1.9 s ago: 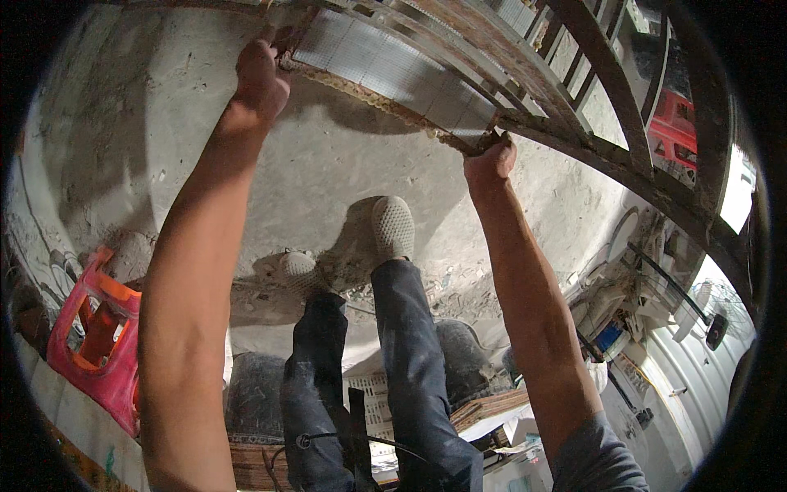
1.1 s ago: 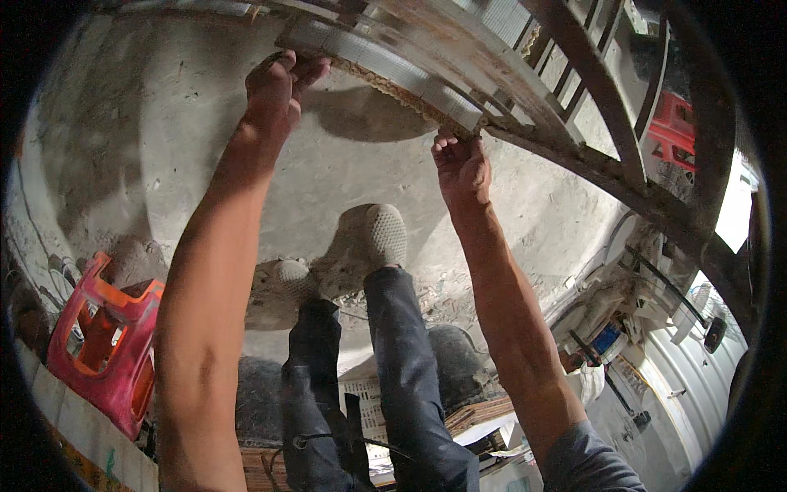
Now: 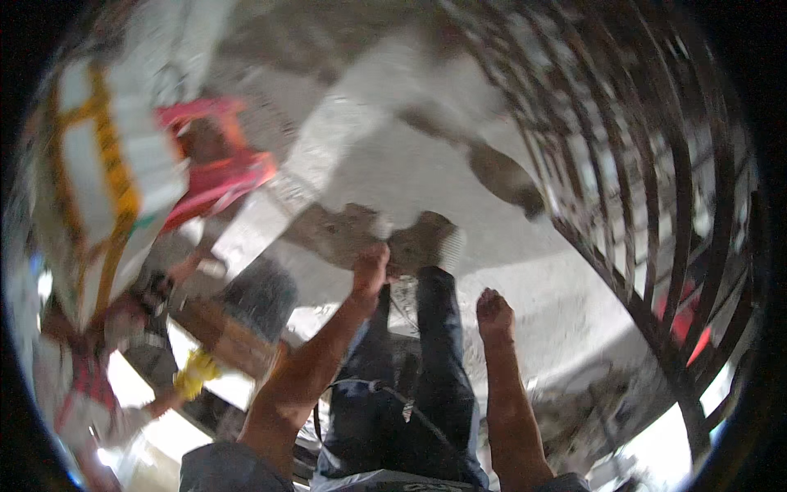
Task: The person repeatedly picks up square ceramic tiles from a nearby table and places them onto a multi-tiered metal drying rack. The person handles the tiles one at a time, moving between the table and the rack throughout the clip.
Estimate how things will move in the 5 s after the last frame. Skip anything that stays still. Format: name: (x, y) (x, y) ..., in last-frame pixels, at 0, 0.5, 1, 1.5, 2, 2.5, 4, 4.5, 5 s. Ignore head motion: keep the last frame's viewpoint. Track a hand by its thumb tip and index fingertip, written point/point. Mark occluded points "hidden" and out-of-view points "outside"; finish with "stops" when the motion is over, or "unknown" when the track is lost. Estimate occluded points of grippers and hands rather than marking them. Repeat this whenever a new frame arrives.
square board of white mosaic tiles: hidden (219, 363) (219, 363) (219, 363) (219, 363) (219, 363) (217, 378) (228, 354) (240, 341)
left hand: (387, 245)/(390, 249) (332, 393)/(339, 380) (328, 417)/(333, 406) (305, 437)/(305, 427) (311, 439)/(312, 430) (290, 424)/(296, 414) (255, 389)/(263, 379) (254, 394)/(266, 382) (269, 398)/(280, 386)
right hand: (502, 295)/(493, 290) (523, 262)/(522, 250) (438, 329)/(444, 307) (322, 397)/(327, 385) (296, 407)/(301, 397) (265, 422)/(268, 416) (260, 414)/(257, 412) (286, 405)/(285, 406) (226, 362)/(219, 349)

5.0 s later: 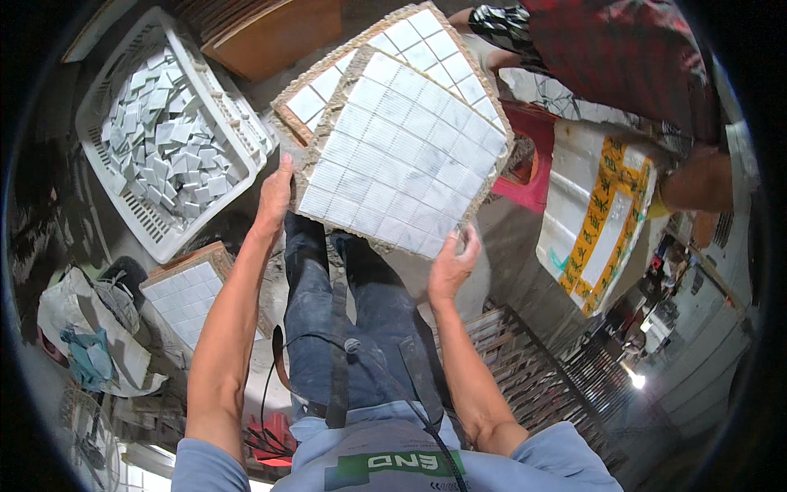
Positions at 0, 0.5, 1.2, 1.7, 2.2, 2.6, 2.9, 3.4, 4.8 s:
square board of white mosaic tiles: (400, 154) (394, 156) (400, 227) (409, 340) (405, 339) (409, 332) (412, 327) stops
left hand: (286, 156)/(303, 176) (270, 154)/(291, 159) (268, 196)/(288, 206) (402, 287)/(385, 273) (440, 303)/(436, 287) (456, 301)/(442, 292) (463, 303)/(455, 284) (470, 302)/(463, 285) (465, 321)/(459, 315)
right hand: (455, 235)/(465, 227) (478, 238)/(457, 237) (456, 309)/(428, 315) (382, 392)/(365, 396) (356, 375)/(344, 366) (358, 361)/(356, 351) (365, 355)/(363, 347) (371, 352)/(369, 346) (379, 358)/(381, 352)

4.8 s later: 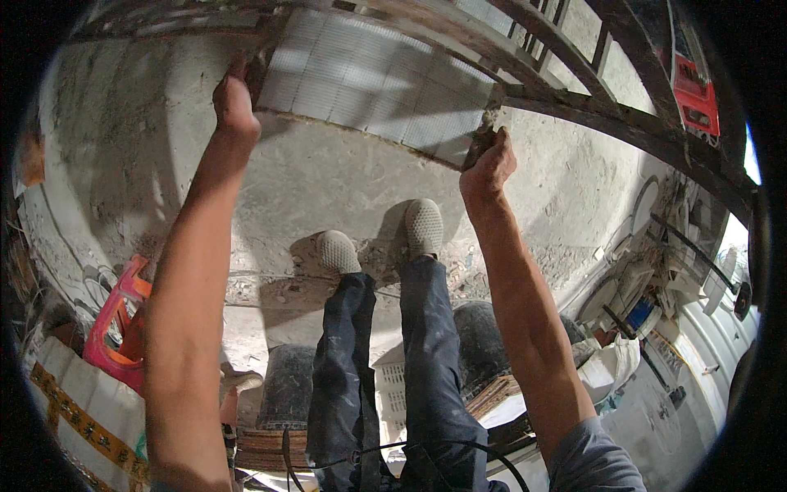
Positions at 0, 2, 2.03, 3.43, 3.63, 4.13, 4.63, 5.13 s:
square board of white mosaic tiles: (375, 81) (365, 97) (364, 95) (400, 55) (407, 54) (411, 50) hidden hidden
left hand: (236, 56)/(250, 57) (390, 190)/(405, 180) (386, 193)/(398, 184) (275, 29)/(291, 29) (272, 24)/(288, 17) (275, 9)/(292, 2) (260, 82)/(270, 78) (330, 410)/(334, 391)
right hand: (507, 129)/(490, 136) (453, 172)/(443, 169) (455, 171)/(443, 168) (514, 111)/(501, 93) (519, 96)/(498, 81) (498, 74)/(483, 68) (469, 154)/(463, 155) (340, 367)/(341, 356)

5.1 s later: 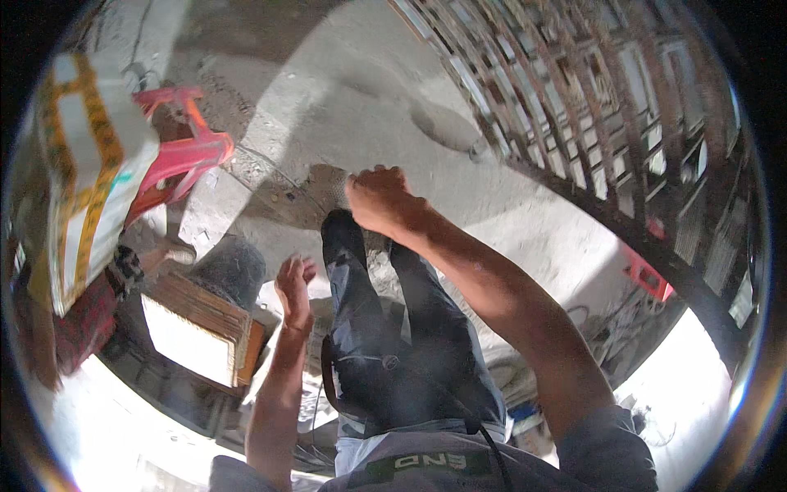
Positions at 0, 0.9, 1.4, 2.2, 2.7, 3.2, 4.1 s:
square board of white mosaic tiles: (191, 342) (191, 342) (191, 342) (193, 343) (196, 342) (194, 361) (194, 375)
left hand: (296, 259)/(302, 253) (274, 398)/(274, 387) (276, 397)/(278, 388) (231, 373)/(226, 372) (234, 375)/(230, 371) (241, 369)/(243, 359) (244, 367)/(244, 361)
right hand: (363, 200)/(365, 198) (247, 311)/(244, 299) (179, 303)/(178, 288) (226, 318)/(230, 299) (227, 314)/(231, 294) (220, 384)/(214, 385) (240, 384)/(240, 385)

